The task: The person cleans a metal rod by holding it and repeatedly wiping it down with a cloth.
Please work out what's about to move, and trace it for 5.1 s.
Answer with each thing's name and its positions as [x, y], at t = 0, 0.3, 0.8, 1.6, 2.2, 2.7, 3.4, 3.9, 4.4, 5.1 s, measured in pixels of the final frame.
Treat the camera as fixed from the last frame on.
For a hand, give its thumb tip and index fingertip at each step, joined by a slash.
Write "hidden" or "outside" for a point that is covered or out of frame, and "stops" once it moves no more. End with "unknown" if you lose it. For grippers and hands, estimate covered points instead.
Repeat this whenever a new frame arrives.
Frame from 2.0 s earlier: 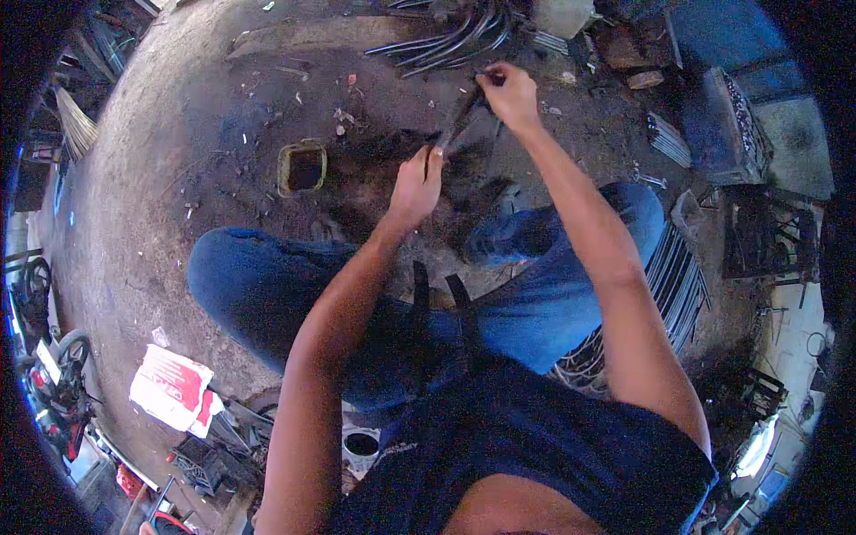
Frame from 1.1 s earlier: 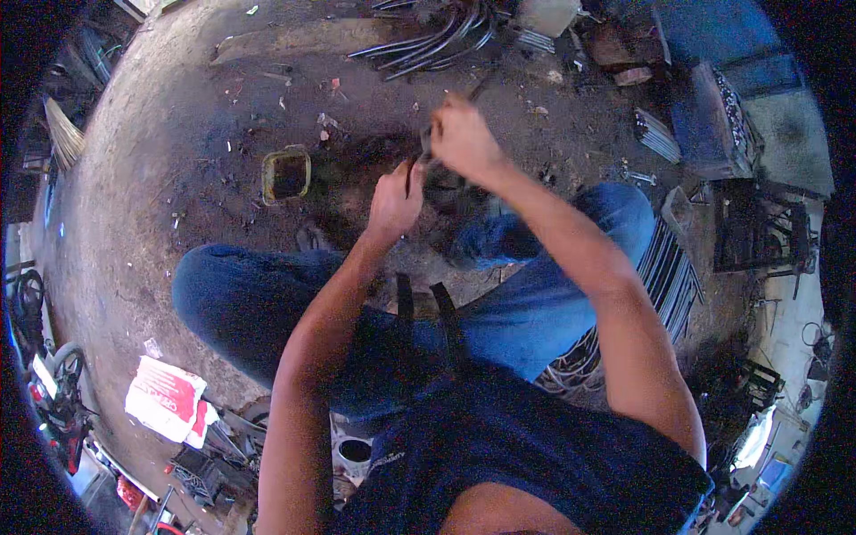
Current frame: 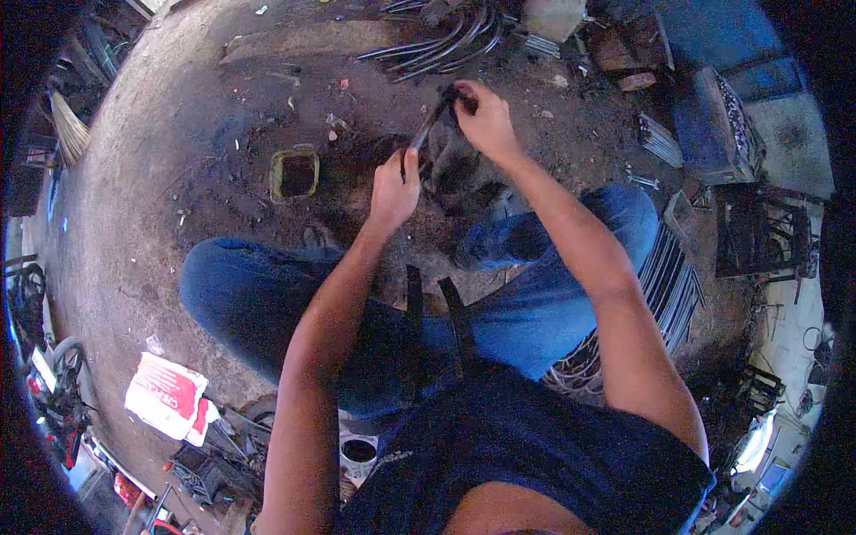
thin metal rod: [433, 116] [424, 116] [435, 113] [444, 117] [452, 121] [433, 122] [444, 130] [454, 121] [449, 122] [447, 127]
dark dirty cloth: [453, 144] [433, 158] [444, 145] [454, 139] [459, 146] [442, 147] [440, 162] [460, 149] [452, 153] [456, 154]
left hand: [414, 150]/[411, 162] [409, 154]/[408, 164] [413, 153]/[414, 164] [426, 155]/[425, 167] [429, 159]/[428, 172] [432, 157]/[429, 168] [429, 163]/[422, 174] [426, 158]/[419, 168] stops
right hand: [458, 98]/[459, 85] [435, 115]/[443, 111] [443, 116]/[429, 120] [458, 107]/[440, 108] [464, 113]/[448, 113] [468, 108]/[456, 109] [447, 119]/[442, 112] [461, 104]/[456, 99] stops

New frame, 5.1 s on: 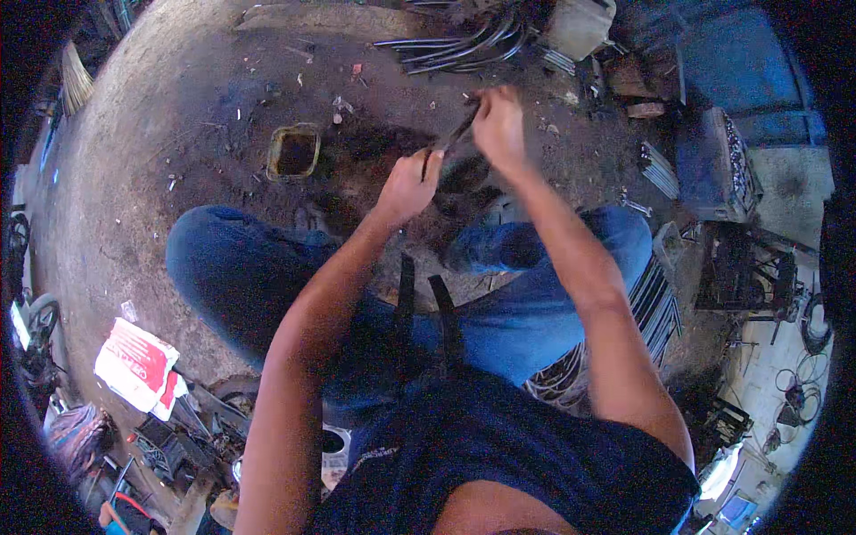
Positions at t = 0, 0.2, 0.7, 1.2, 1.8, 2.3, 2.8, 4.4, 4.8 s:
thin metal rod: [463, 126] [462, 123] [459, 127] [458, 117] [451, 117] [445, 115] [438, 116] [456, 120] [470, 111]
dark dirty cloth: [467, 154] [462, 151] [448, 156] [462, 148] [457, 152] [449, 148] [434, 167] [456, 164] [485, 127]
left hand: [438, 152]/[433, 158] [441, 153]/[435, 160] [435, 157]/[430, 163] [434, 148]/[429, 158] [432, 143]/[430, 150] [425, 140]/[425, 150] [421, 138]/[423, 146] [437, 145]/[435, 162] [447, 142]/[444, 153]
right hand: [482, 104]/[475, 100] [482, 103]/[479, 98] [460, 131]/[456, 125] [470, 106]/[468, 102] [461, 116]/[463, 106] [459, 115]/[461, 107] [446, 130]/[451, 123] [464, 156]/[461, 142] [523, 86]/[519, 83]

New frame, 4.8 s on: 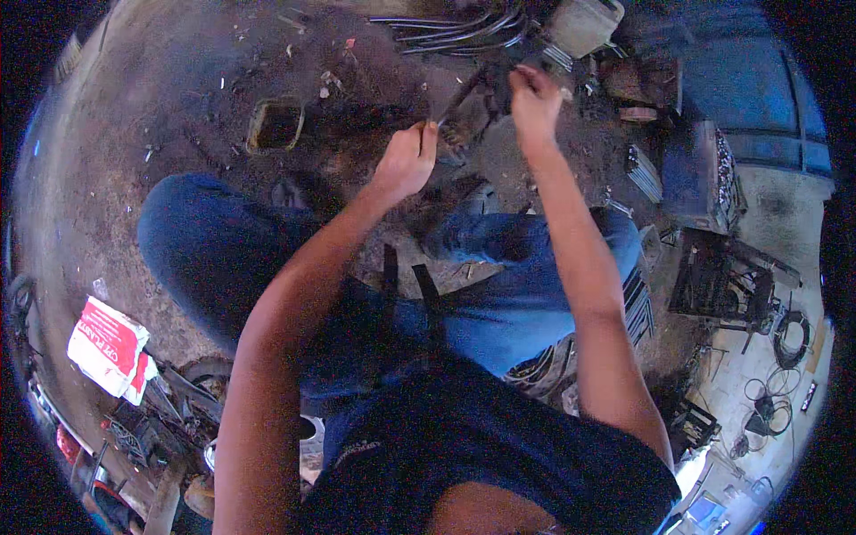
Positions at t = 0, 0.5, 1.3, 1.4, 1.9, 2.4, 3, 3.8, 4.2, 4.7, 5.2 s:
thin metal rod: [461, 96] [442, 102] [453, 103] [443, 100] [435, 95] [453, 105] [465, 102] [481, 115] [477, 112] [468, 119] [469, 116]
dark dirty cloth: [475, 114] [428, 156] [441, 142] [434, 130] [429, 124] [446, 118] [437, 119] [436, 134] [440, 130] [446, 124] [452, 130]
left hand: [435, 127]/[430, 138] [417, 129]/[415, 134] [427, 132]/[423, 133] [421, 126]/[419, 130] [414, 117]/[413, 128] [434, 128]/[429, 141] [440, 133]/[434, 145] [451, 156]/[441, 162] [455, 152]/[442, 162] [445, 154]/[435, 160] [444, 154]/[432, 166]
right hand: [518, 76]/[514, 72] [435, 121]/[429, 112] [449, 116]/[439, 105] [447, 117]/[435, 101] [431, 113]/[431, 86] [459, 87]/[461, 81] [447, 102]/[470, 99] [463, 104]/[468, 105] [470, 90]/[461, 98] [464, 98]/[459, 101] [472, 86]/[462, 92]

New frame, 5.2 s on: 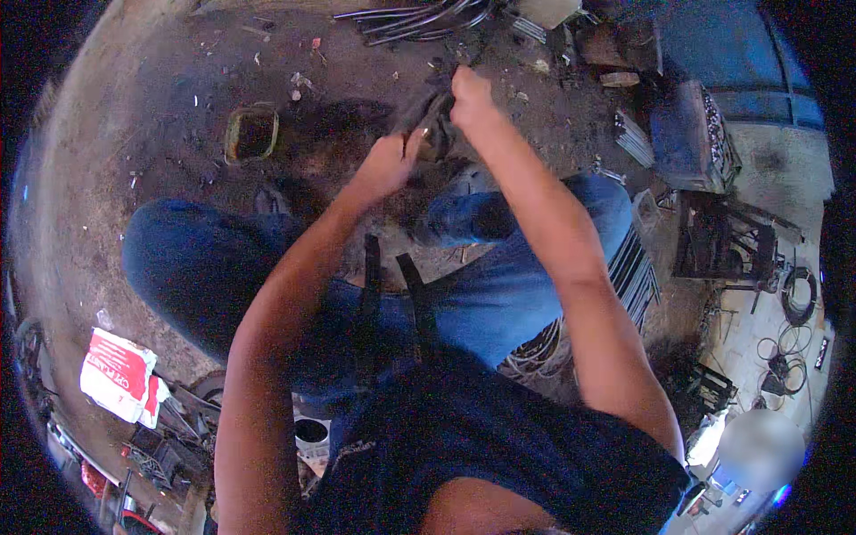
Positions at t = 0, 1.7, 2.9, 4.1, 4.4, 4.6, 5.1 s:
thin metal rod: [443, 98] [435, 107] [421, 94] [421, 87] [424, 86] [408, 83] [410, 67]
dark dirty cloth: [428, 114] [427, 113] [425, 120] [429, 125] [430, 121] [407, 132] [407, 125]
left hand: [421, 138]/[411, 152] [414, 146]/[407, 158] [388, 121]/[369, 149] [384, 120]/[368, 144] [391, 122]/[370, 144] [380, 126]/[360, 141] [391, 106]/[389, 103]
right hand: [443, 67]/[434, 74] [442, 78]/[437, 81] [442, 63]/[418, 81] [420, 72]/[423, 81] [437, 61]/[441, 71] [410, 81]/[416, 82] [404, 81]/[406, 81]

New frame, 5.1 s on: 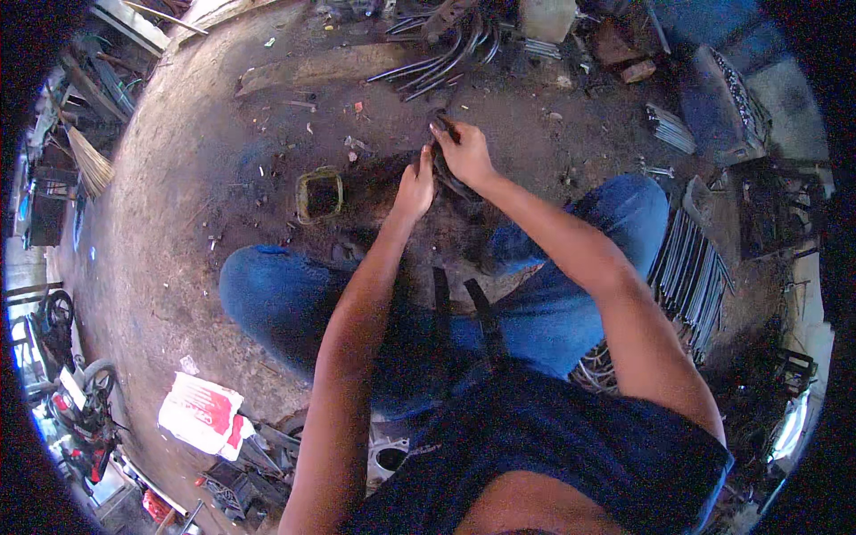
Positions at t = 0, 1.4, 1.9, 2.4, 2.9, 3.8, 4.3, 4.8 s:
thin metal rod: [440, 118] [433, 64] [407, 67] [409, 70] [437, 57] [430, 71] stops
dark dirty cloth: [451, 169] [451, 148] [429, 139] [420, 143] [449, 117] [442, 150] [441, 153] [436, 154]
left hand: [432, 156]/[431, 153] [410, 76]/[416, 99] [393, 85]/[402, 100] [397, 82]/[407, 101] [419, 81]/[429, 100] [425, 86]/[430, 102] [422, 87]/[429, 108] [417, 83]/[418, 96]
right hand: [438, 132]/[441, 130] [442, 64]/[437, 43] [424, 61]/[424, 44] [424, 73]/[431, 51] [460, 32]/[467, 24] [434, 94]/[437, 73] [441, 108]/[446, 85] [433, 101]/[443, 79]

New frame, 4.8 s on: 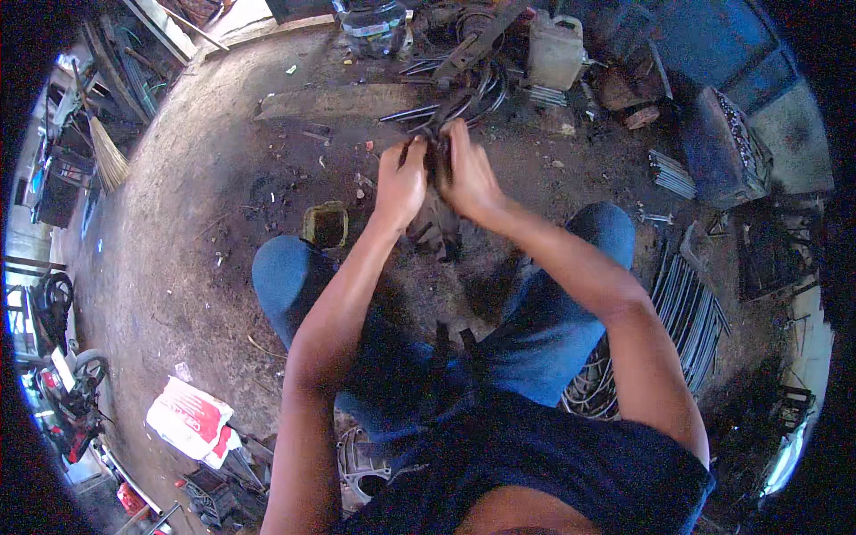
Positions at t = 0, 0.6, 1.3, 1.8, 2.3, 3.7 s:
thin metal rod: [433, 122] [443, 116] [440, 119] [435, 120] [443, 108] [424, 141]
dark dirty cloth: [436, 203] [450, 188] [449, 192] [446, 189] [451, 166] [434, 195]
left hand: [422, 137]/[422, 149] [435, 140]/[444, 153] [432, 144]/[436, 153] [424, 139]/[430, 165] [430, 125]/[437, 145] [414, 159]/[416, 175]
right hand: [437, 153]/[447, 132] [456, 112]/[472, 97] [450, 127]/[460, 111] [445, 129]/[452, 112] [461, 99]/[438, 101] [440, 144]/[429, 131]

